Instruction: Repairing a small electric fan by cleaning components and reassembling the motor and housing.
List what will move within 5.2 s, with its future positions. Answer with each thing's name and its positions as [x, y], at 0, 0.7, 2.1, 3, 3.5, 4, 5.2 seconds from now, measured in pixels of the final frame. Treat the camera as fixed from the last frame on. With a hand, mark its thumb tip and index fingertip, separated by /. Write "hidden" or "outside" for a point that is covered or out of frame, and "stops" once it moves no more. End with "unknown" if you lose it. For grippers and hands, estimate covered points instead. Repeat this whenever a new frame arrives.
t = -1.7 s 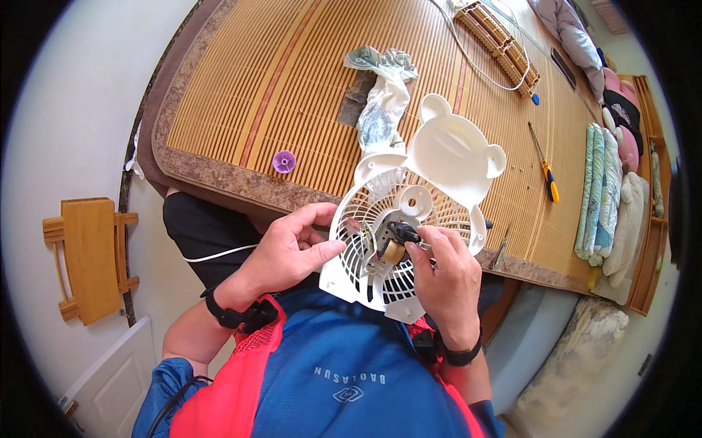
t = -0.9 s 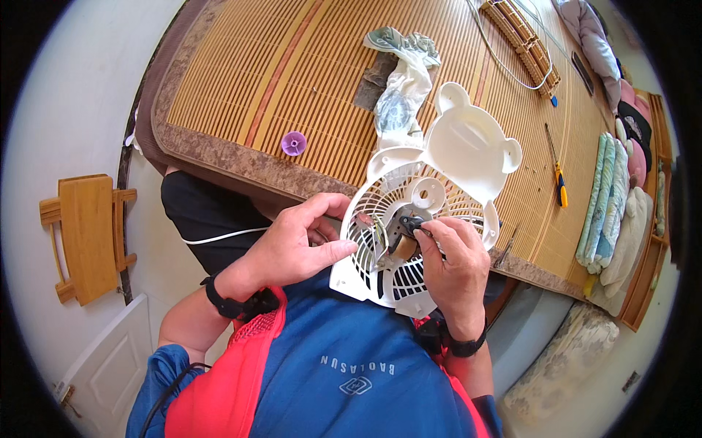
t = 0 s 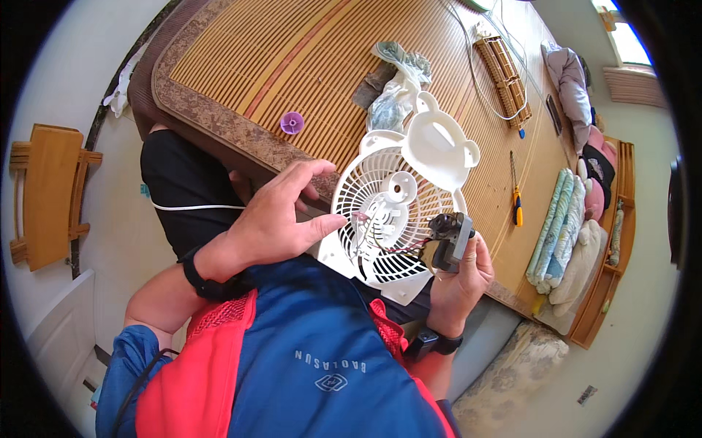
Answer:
small metal fan motor with wires: [448, 241] [459, 239] [391, 211] [380, 220] stops
left hand: [333, 223]/[332, 168] [378, 252]/[413, 212] [353, 264]/[363, 244] [348, 274]/[358, 258] [349, 274]/[356, 261] [351, 288]/[361, 268] [353, 286]/[354, 271]
right hand: [468, 242]/[463, 228] [470, 241]/[467, 219] [410, 197]/[414, 197] [402, 214]/[408, 211] [390, 231]/[408, 211] [393, 228]/[404, 209] [388, 235]/[402, 212]

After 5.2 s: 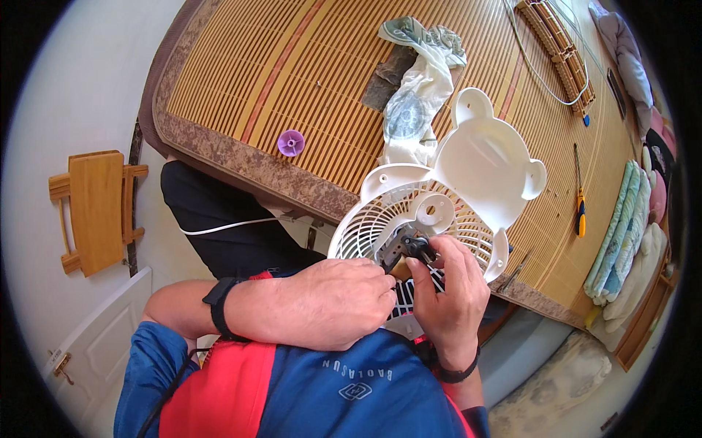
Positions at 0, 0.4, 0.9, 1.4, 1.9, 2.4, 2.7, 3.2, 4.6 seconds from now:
white bear-shaped fan housing: [432, 214] [432, 214] [432, 214] [430, 222] [425, 226] [433, 248] [443, 241] [439, 234] [431, 226]
small metal fan motor with wires: [408, 250] [404, 251] [403, 249] [402, 250] [406, 252] [406, 252] [407, 253] [392, 241] [386, 239]
left hand: [371, 320]/[375, 303] [369, 325]/[372, 308] [320, 271]/[324, 247] [340, 275]/[344, 221] [328, 245]/[335, 210] [318, 251]/[337, 226] [399, 254]/[442, 236] [386, 244]/[415, 235] [375, 235]/[406, 229]
right hand: [419, 262]/[434, 237] [418, 259]/[430, 233] [422, 253]/[433, 233] [423, 247]/[436, 227] [481, 277]/[486, 270] [505, 267]/[523, 259] [474, 258]/[492, 236] [471, 253]/[488, 229] [469, 251]/[482, 228]

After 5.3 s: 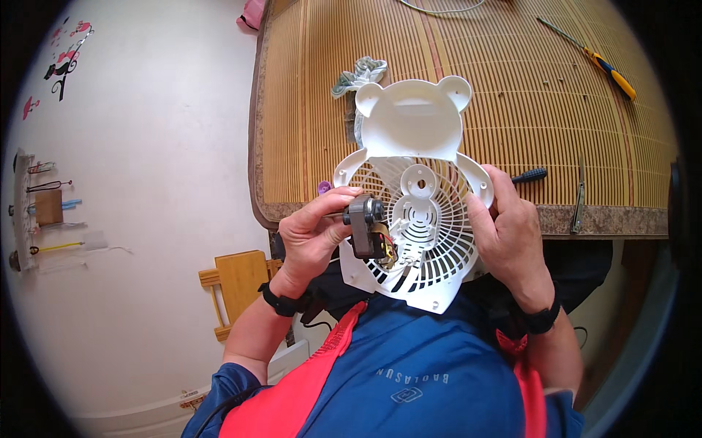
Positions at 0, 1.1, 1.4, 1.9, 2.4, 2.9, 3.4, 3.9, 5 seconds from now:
small metal fan motor with wires: [369, 228] [378, 210] [388, 217] [370, 211] [375, 212] [385, 206] [374, 208] [378, 209] [429, 219]
left hand: [351, 226]/[348, 194] [357, 215]/[357, 196] [363, 217]/[358, 206] [344, 214]/[334, 210] [355, 217]/[338, 215] [372, 229]/[349, 204] [364, 239]/[352, 201] [384, 235]/[356, 211] [438, 240]/[408, 213]
right hand: [472, 197]/[477, 169] [470, 201]/[480, 167] [472, 200]/[483, 160] [462, 218]/[467, 179] [384, 243]/[363, 191] [390, 242]/[377, 194] [394, 225]/[372, 179] [423, 210]/[420, 191] [428, 234]/[420, 217]

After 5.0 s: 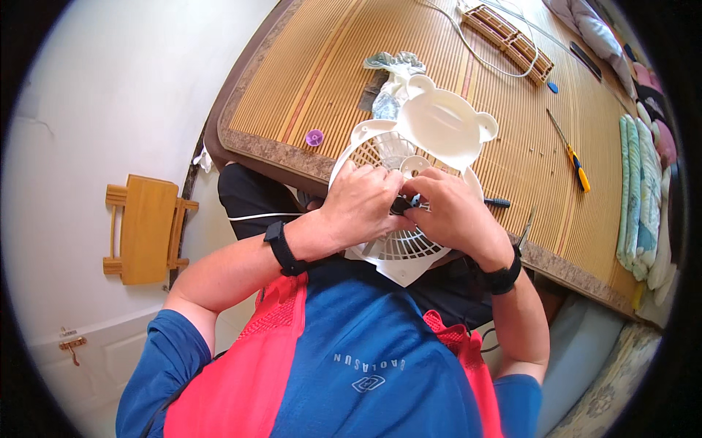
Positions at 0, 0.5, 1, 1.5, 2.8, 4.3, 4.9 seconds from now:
small metal fan motor with wires: [406, 204] [396, 196] [401, 197] [410, 187] [430, 168] [442, 169] [450, 177]
left hand: [410, 223]/[392, 191] [378, 232]/[387, 215] [380, 233]/[378, 222] [381, 228]/[380, 223] [380, 192]/[381, 182] [378, 185]/[386, 176] [369, 181]/[371, 171]
right hand: [411, 214]/[406, 197] [402, 218]/[406, 196] [407, 209]/[410, 190] [416, 193]/[420, 179] [437, 178]/[442, 159] [463, 174]/[455, 156] [473, 178]/[461, 163]

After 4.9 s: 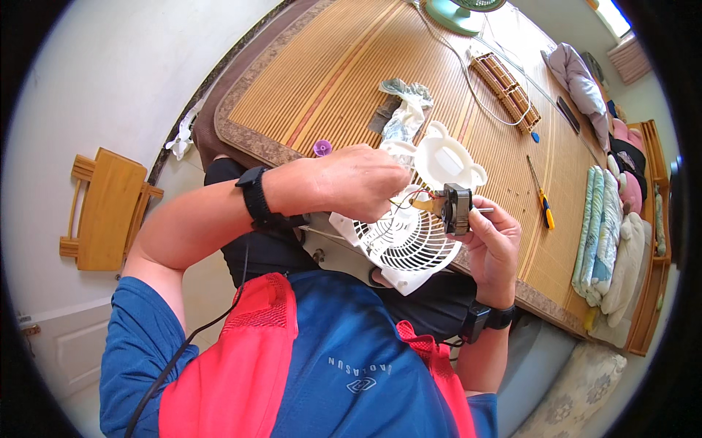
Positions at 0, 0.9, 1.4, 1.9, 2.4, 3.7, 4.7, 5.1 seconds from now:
small metal fan motor with wires: [454, 208] [452, 206] [441, 197] [451, 201] [439, 201] [355, 212] [342, 171] [350, 165]
left hand: [378, 200]/[380, 191] [400, 198]/[412, 185] [403, 178]/[420, 162] [390, 196]/[413, 185] [374, 165]/[396, 147] [356, 239]/[356, 191] [332, 182]/[332, 153] [338, 173]/[343, 147]
right hand: [474, 212]/[465, 198] [470, 205]/[461, 195] [454, 201]/[450, 190] [469, 202]/[460, 191] [450, 207]/[448, 193] [381, 174]/[381, 180] [391, 184]/[375, 205] [376, 209]/[364, 204]

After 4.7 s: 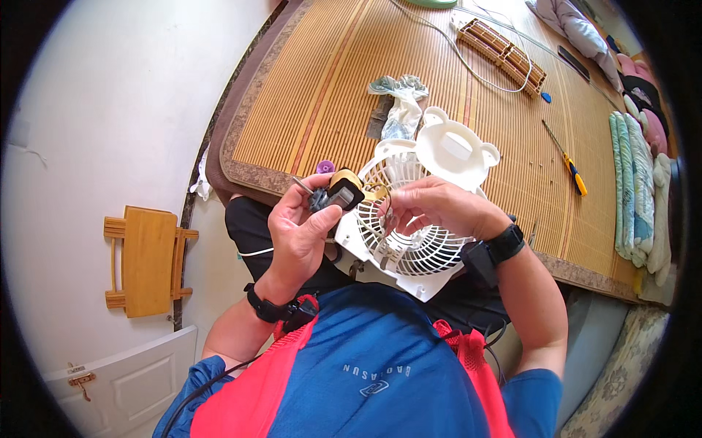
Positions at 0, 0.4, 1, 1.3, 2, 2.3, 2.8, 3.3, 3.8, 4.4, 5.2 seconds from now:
small metal fan motor with wires: [340, 193] [346, 185] [355, 186] [360, 188] [371, 186] [384, 195] [392, 188] [404, 201] [413, 236] [420, 243] hidden
left hand: [331, 207]/[327, 176] [335, 197]/[337, 168] [354, 199]/[345, 167] [358, 203]/[352, 168] [379, 208]/[367, 163] [387, 217]/[380, 169] [401, 206]/[392, 170] [410, 224]/[397, 195] [419, 254]/[410, 230] [421, 262]/[412, 237] [431, 280]/[426, 258]
right hand: [395, 194]/[385, 217] [385, 221]/[375, 218] [391, 226]/[370, 202] [418, 210]/[390, 197] [429, 212]/[418, 194] [436, 208]/[429, 197] [432, 187]/[431, 185] [436, 192]/[435, 187] [448, 210]/[435, 205] [434, 195]/[427, 195] [432, 196]/[430, 198]

